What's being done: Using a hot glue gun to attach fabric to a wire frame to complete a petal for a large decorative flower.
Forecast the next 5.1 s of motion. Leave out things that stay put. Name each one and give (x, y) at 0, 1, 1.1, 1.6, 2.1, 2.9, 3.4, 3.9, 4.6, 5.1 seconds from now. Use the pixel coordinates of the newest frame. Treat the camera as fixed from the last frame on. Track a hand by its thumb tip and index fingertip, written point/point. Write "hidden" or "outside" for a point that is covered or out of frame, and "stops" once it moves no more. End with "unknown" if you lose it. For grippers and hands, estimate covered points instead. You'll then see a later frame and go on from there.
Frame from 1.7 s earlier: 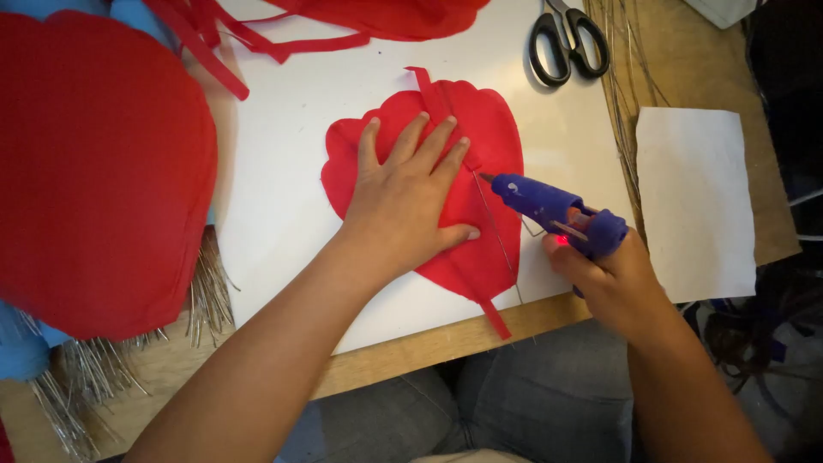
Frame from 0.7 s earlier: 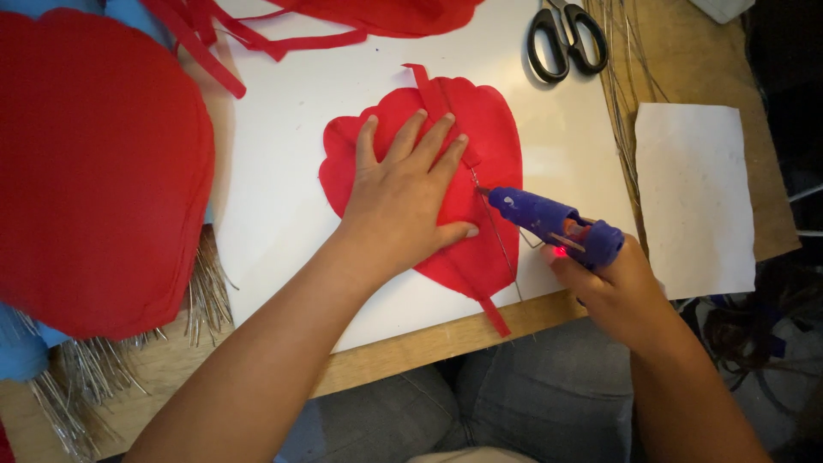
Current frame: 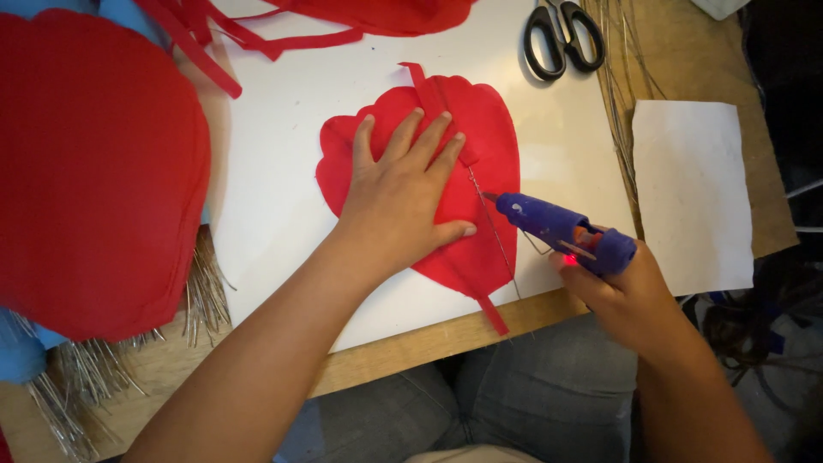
blue hot glue gun: (568, 231) (681, 251) (752, 220) (703, 197) stops
narrow red fabric strip: (432, 105) (432, 105) (432, 105) (432, 105) (432, 105) (432, 105) (432, 105) (448, 119) (471, 180) (478, 193)
left hand: (475, 230)/(460, 135) (472, 230)/(458, 137) (472, 229)/(458, 136) (472, 232)/(459, 137) (472, 229)/(456, 134) (469, 229)/(458, 124) (471, 232)/(429, 128) (468, 230)/(421, 130) (469, 230)/(459, 134) (471, 210)/(461, 133)
right hand: (557, 262)/(567, 274) (650, 284)/(684, 277) (698, 244)/(758, 247) (630, 161)/(634, 152) (620, 144)/(620, 153) (617, 355)/(612, 353) (500, 175)/(506, 171) (403, 93)/(418, 65) (498, 246)/(506, 251) (497, 258)/(509, 266)

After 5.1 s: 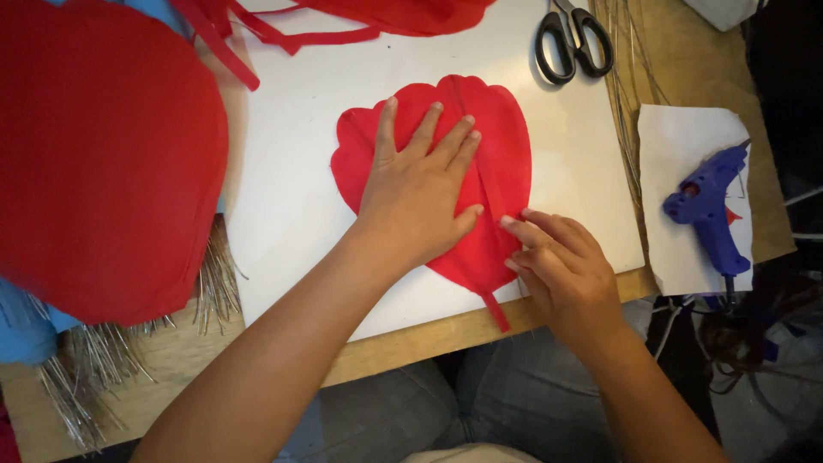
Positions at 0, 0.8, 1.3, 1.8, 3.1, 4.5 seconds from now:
narrow red fabric strip: (491, 190) (492, 191) (492, 190) (490, 172) (460, 126) (460, 126)
left hand: (483, 207)/(476, 131) (478, 178)/(478, 129) (502, 219)/(475, 129) (500, 217)/(475, 133) (460, 197)/(491, 186) (433, 159)/(494, 74)
right hand: (510, 253)/(521, 262) (513, 257)/(524, 268) (534, 274)/(541, 268) (501, 224)/(499, 183) (560, 251)/(543, 241) (503, 283)/(520, 184)

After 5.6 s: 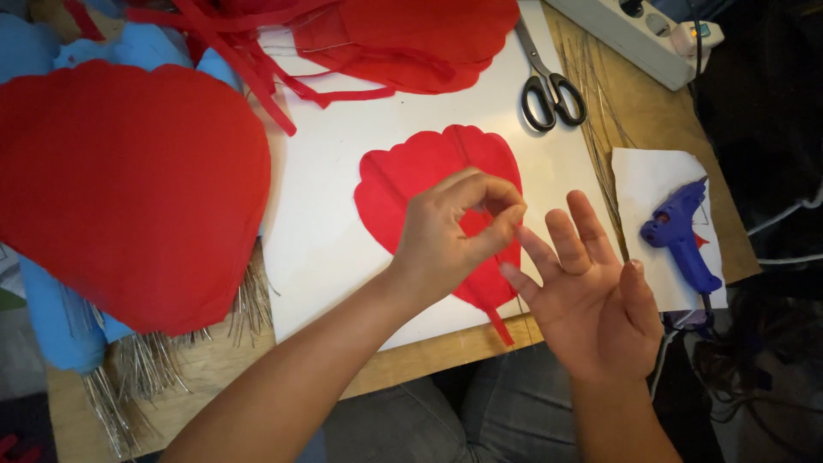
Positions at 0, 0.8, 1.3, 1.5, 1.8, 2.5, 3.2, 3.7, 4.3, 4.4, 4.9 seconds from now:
narrow red fabric strip: (468, 159) (468, 159) (468, 159) (468, 159) (468, 159) (502, 223) (484, 169) (475, 169) stops
left hand: (517, 209)/(517, 213) (512, 201)/(517, 205) (563, 293)/(569, 264) (556, 280)/(559, 274) (527, 391)/(494, 358) (471, 224)/(486, 221) (482, 226)/(501, 208) (494, 251)/(493, 203) (520, 269)/(497, 205) stops
right hand: (635, 261)/(574, 198) (594, 282)/(572, 205) (578, 272)/(579, 204) (570, 276)/(580, 205) (634, 259)/(614, 252) (531, 291)/(527, 284) (479, 150)/(485, 154) (684, 215)/(694, 199) (692, 261)/(726, 225) (684, 263)/(725, 231) (683, 257)/(714, 242)

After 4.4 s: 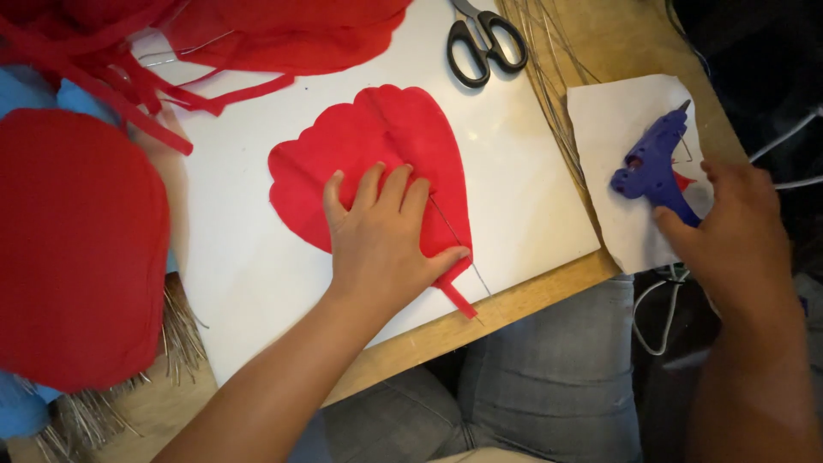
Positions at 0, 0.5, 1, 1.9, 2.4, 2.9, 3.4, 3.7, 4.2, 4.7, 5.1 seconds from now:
blue hot glue gun: (653, 167) (665, 162) (684, 152) (577, 237) (512, 220) (506, 221) (513, 221) (506, 221) (515, 225) (517, 228) (520, 235)
white paper sheet: (637, 171) (637, 171) (669, 154) (630, 161) stops
right hand: (661, 211)/(709, 164) (661, 203)/(699, 178) (672, 202)/(715, 165) (582, 273)/(559, 268) (515, 245)/(514, 266) (508, 249)/(513, 268) (516, 250)/(517, 268) (512, 251)/(520, 267) (519, 254)/(524, 267) (520, 258)/(531, 276) (525, 266)/(533, 281)

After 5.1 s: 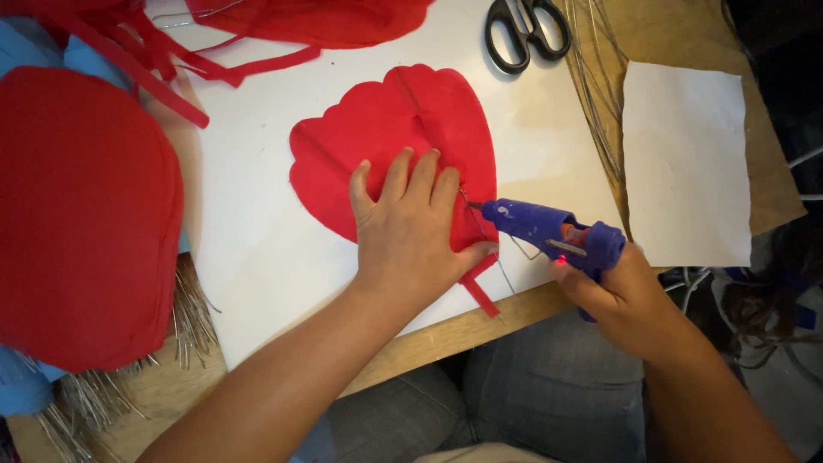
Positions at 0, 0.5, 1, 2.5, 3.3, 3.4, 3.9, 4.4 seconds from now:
blue hot glue gun: (556, 234) (561, 239) (565, 242) (585, 254) (670, 177) stops
narrow red fabric strip: (430, 132) (430, 132) (430, 132) (430, 132) (430, 132) (430, 132) (433, 144) (450, 179)
left hand: (492, 244)/(450, 176) (493, 242)/(451, 174) (491, 245)/(449, 175) (490, 250)/(451, 172) (496, 247)/(429, 154) (495, 248)/(421, 151) (492, 247)/(417, 156) (493, 246)/(439, 149)
right hand: (556, 266)/(562, 282) (562, 267)/(567, 284) (563, 273)/(563, 285) (580, 292)/(574, 284) (673, 211)/(750, 172) (651, 199)/(690, 156) (421, 130)/(446, 132) (478, 197)/(484, 189)

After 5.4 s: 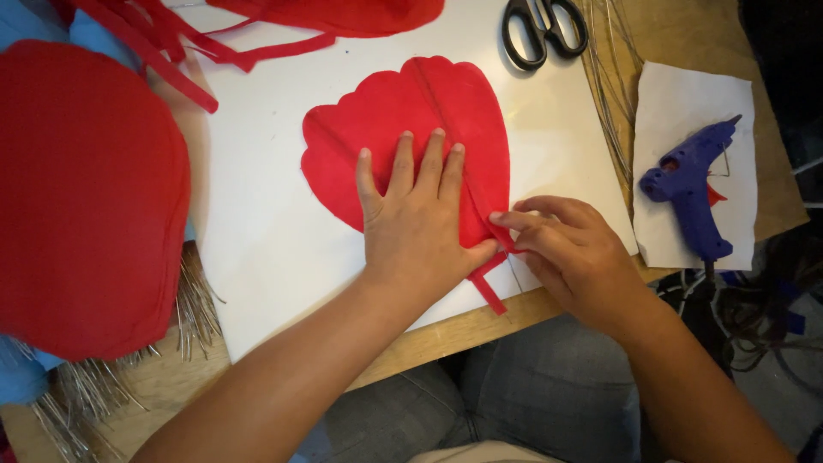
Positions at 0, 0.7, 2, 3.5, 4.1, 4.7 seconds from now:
blue hot glue gun: (685, 180) (685, 180) (685, 180) (685, 180) (685, 180) (700, 173)
left hand: (499, 242)/(457, 143) (506, 252)/(457, 144) (495, 223)/(456, 147) (462, 227)/(480, 215) (481, 246)/(482, 196) (485, 250)/(482, 194)
right hand: (524, 244)/(502, 218) (519, 255)/(513, 248) (537, 243)/(490, 208) (488, 187)/(486, 182) (724, 227)/(759, 187) (687, 213)/(720, 194)

